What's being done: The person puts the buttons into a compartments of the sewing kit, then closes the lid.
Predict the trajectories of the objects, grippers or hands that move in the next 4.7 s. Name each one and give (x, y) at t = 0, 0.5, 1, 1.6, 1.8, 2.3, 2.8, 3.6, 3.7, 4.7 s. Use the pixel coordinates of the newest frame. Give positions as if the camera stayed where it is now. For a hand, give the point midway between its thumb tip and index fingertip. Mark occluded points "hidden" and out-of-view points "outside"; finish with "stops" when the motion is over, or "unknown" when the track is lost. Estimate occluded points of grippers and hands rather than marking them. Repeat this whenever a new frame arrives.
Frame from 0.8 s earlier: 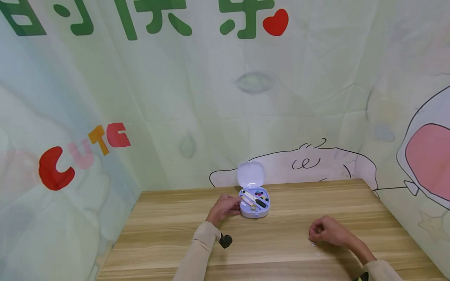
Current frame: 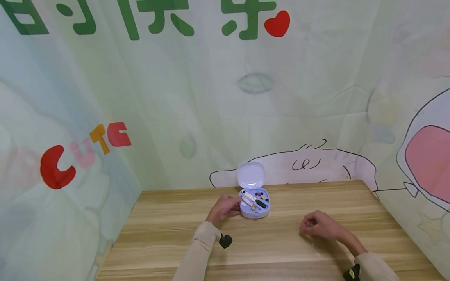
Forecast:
small black button: (301, 229) (283, 212) (269, 196) (261, 191) (259, 190) hidden hidden hidden hidden hidden
right hand: (291, 228) (274, 209) (259, 195) (252, 189) (251, 187) (255, 184) (271, 190) (291, 220) (293, 223) (299, 238)

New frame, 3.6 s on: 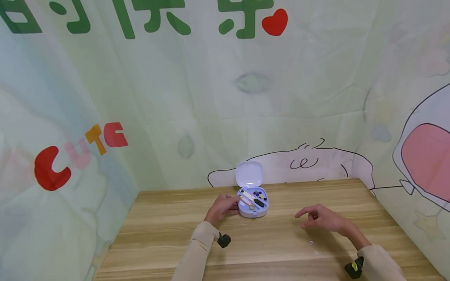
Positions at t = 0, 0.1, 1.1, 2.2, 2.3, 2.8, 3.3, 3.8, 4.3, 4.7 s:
small white button: (311, 242) (311, 242) hidden (309, 239) (309, 239) (308, 237) (307, 236) (296, 228) (283, 210) (270, 197)
right hand: (289, 219) (291, 222) (297, 236) (299, 236) (300, 237) (301, 238) (298, 237) (288, 227) (274, 208) (261, 195)

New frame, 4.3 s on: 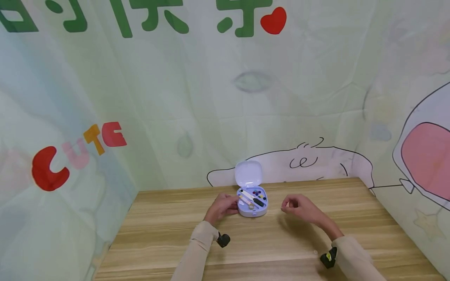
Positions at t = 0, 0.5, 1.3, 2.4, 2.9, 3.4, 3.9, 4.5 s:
small white button: (283, 209) (269, 196) hidden hidden hidden hidden hidden hidden
right hand: (273, 207) (261, 194) (253, 185) (271, 192) (287, 214) (298, 240) (300, 247) (303, 247)

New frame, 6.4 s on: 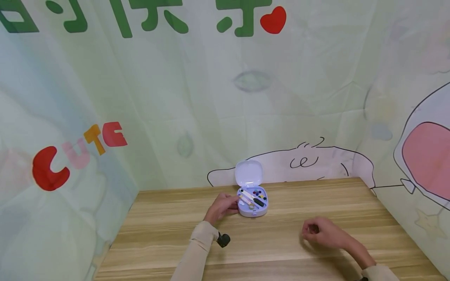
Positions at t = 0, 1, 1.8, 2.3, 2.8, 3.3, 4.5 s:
small translucent button: (304, 236) (274, 200) (260, 187) hidden hidden hidden hidden
right hand: (293, 234) (265, 199) (251, 186) (251, 183) (254, 179) (255, 174) (256, 170)

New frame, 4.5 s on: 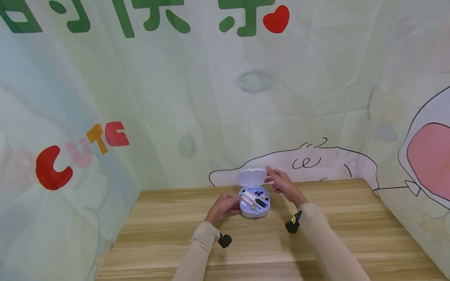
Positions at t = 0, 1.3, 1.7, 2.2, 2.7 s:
right hand: (258, 171) (255, 191) (255, 194) stops

